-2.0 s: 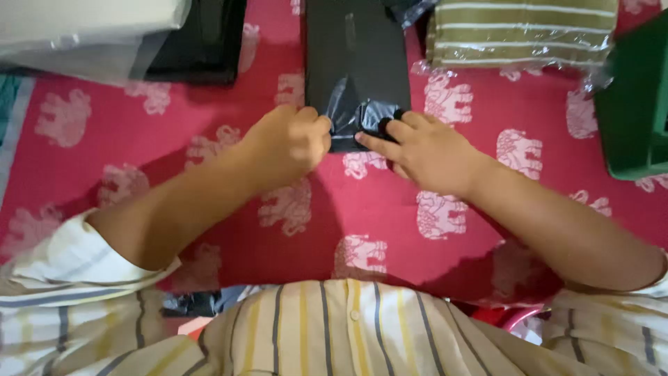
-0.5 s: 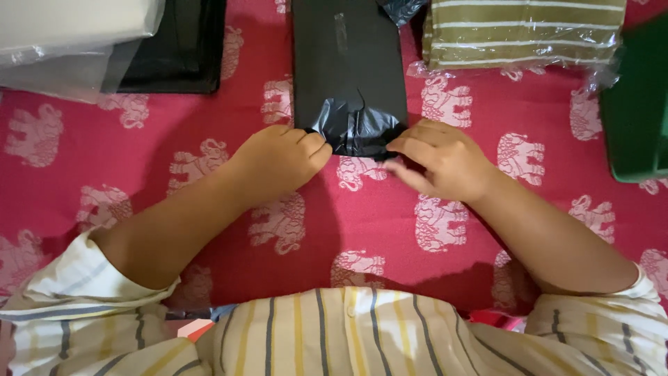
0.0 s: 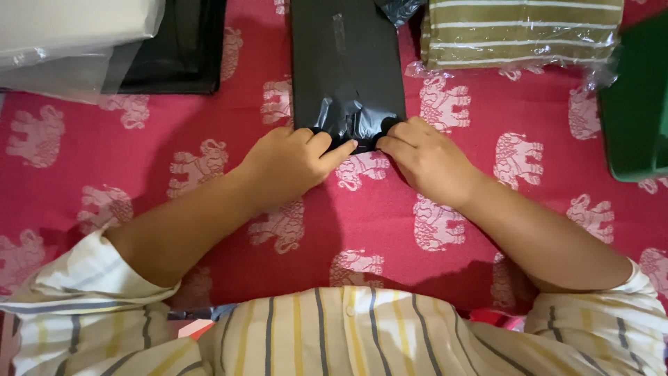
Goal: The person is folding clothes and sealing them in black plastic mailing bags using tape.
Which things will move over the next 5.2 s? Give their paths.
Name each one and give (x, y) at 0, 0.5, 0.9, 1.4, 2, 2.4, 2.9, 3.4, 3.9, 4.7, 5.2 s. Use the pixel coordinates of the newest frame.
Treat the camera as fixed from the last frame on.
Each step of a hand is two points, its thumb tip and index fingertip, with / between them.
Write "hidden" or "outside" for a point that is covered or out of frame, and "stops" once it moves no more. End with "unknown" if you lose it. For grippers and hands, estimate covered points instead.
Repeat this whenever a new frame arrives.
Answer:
left hand: (319, 154)/(347, 147) (324, 147)/(341, 144) (327, 144)/(338, 145) (330, 138)/(336, 150) (335, 141)/(342, 131) (321, 153)/(320, 134) (310, 152)/(306, 137) (308, 137)/(301, 136) (315, 131)/(301, 132) (336, 131)/(337, 132) (335, 130)/(345, 129)
right hand: (389, 150)/(379, 145) (388, 142)/(380, 128) (376, 148)/(379, 139) (385, 141)/(380, 128) (386, 131)/(384, 124) (386, 134)/(386, 127) (384, 135)/(384, 129) (384, 134)/(384, 129) (384, 134)/(384, 127) stops

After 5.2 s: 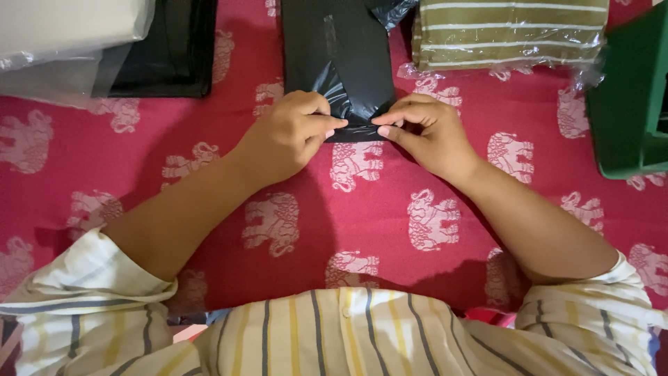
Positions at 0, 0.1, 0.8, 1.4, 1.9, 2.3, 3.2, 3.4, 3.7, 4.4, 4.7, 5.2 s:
black plastic-wrapped parcel: (337, 66) (337, 66) (334, 65) (338, 51) (336, 52) (335, 53) (339, 46) (334, 55) stops
strip of clear tape: hidden hidden hidden hidden (662, 98) (644, 122) (524, 121) (428, 111) (360, 96) (348, 120) stops
right hand: (379, 132)/(376, 122) (378, 134)/(377, 123) (473, 79)/(475, 76) (655, 98)/(641, 113) outside/(662, 122) (649, 131)/(632, 148) (526, 134)/(524, 116) (429, 127)/(422, 104) (361, 113)/(356, 81) (353, 132)/(354, 122) (348, 129)/(349, 120) (346, 130)/(344, 110)

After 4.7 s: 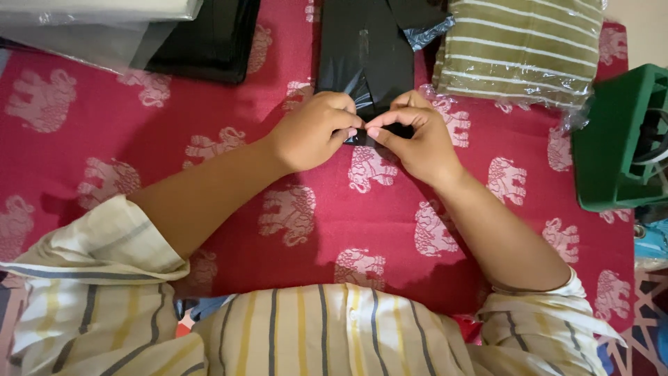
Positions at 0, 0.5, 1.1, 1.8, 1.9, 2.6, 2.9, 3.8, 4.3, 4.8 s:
black plastic-wrapped parcel: (366, 61) (366, 61) (364, 61) (365, 63) (363, 63) (363, 55) (364, 45) (372, 169) (360, 77) (360, 71)
strip of clear tape: (368, 128) (368, 125) (366, 122) (362, 119) (362, 117) (361, 107) hidden hidden hidden hidden
left hand: (353, 131)/(356, 133) (352, 131)/(358, 129) (350, 134)/(353, 124) (349, 134)/(350, 131) (350, 133)/(352, 131) (347, 129)/(349, 127) (319, 82)/(330, 79) (338, 147)/(350, 114) (326, 90)/(327, 70) (322, 117)/(322, 116)
right hand: (370, 135)/(373, 125) (367, 135)/(369, 115) (364, 130)/(366, 112) (365, 119)/(364, 111) (363, 122)/(374, 94) (366, 111)/(378, 91) (342, 135)/(343, 94) (399, 166)/(395, 115) (378, 67)/(380, 31) (373, 148)/(373, 106)

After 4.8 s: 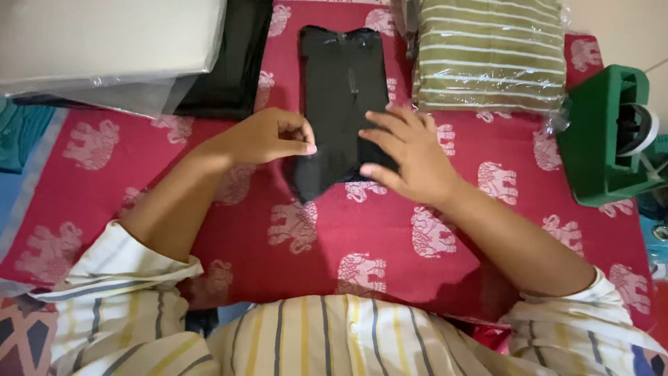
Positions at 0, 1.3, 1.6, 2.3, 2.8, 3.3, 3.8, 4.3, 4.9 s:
left hand: (313, 149)/(314, 148) (345, 169)/(343, 150) (326, 148)/(328, 149) (334, 166)/(339, 157) (330, 168)/(344, 156) (341, 172)/(339, 170) (338, 171)/(337, 170) (332, 173)/(331, 171) (334, 169)/(331, 169)
right hand: (365, 173)/(361, 134) (408, 142)/(405, 126) (385, 169)/(382, 151) (341, 214)/(338, 175) (350, 202)/(343, 171) (358, 180)/(360, 160) (351, 188)/(350, 167) (351, 188)/(348, 173) (360, 183)/(355, 176)

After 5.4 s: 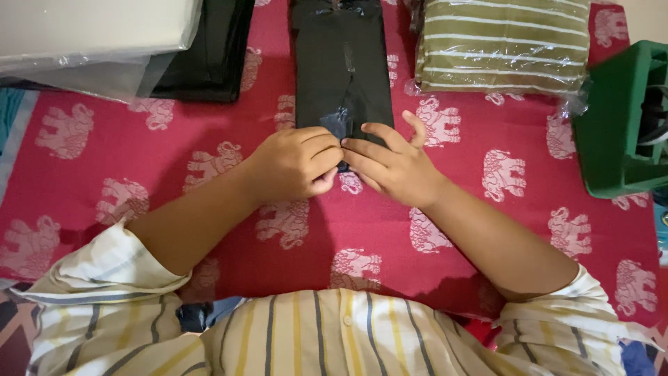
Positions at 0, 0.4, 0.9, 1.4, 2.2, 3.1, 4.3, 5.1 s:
left hand: (333, 167)/(333, 159) (332, 167)/(333, 154) (337, 167)/(329, 167) (339, 174)/(334, 173) (348, 185)/(370, 162) (348, 189)/(377, 163) (348, 187)/(371, 158) (335, 204)/(339, 188)
right hand: (356, 164)/(346, 156) (352, 169)/(346, 163) (358, 170)/(355, 165) (359, 172)/(359, 170) (403, 165)/(399, 168) (385, 160)/(387, 156) (388, 161)/(388, 159) (378, 174)/(347, 159)

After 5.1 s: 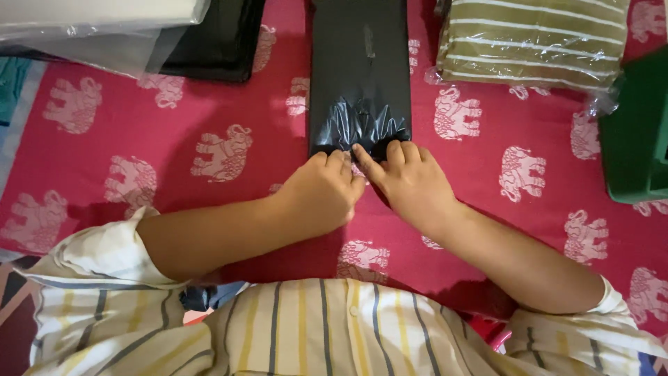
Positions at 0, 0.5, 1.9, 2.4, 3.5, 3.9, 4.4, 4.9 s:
left hand: (346, 193)/(351, 177) (320, 153)/(315, 141) (316, 147)/(316, 159) (315, 150)/(307, 152) (340, 154)/(334, 155) (344, 148)/(339, 150) (344, 144)/(348, 144) (341, 141)/(350, 141)
right hand: (392, 164)/(360, 148) (395, 166)/(363, 150) (391, 165)/(364, 150) (382, 169)/(360, 149) (367, 152)/(358, 145) (384, 155)/(379, 149) (404, 150)/(401, 150) (407, 155)/(407, 144)

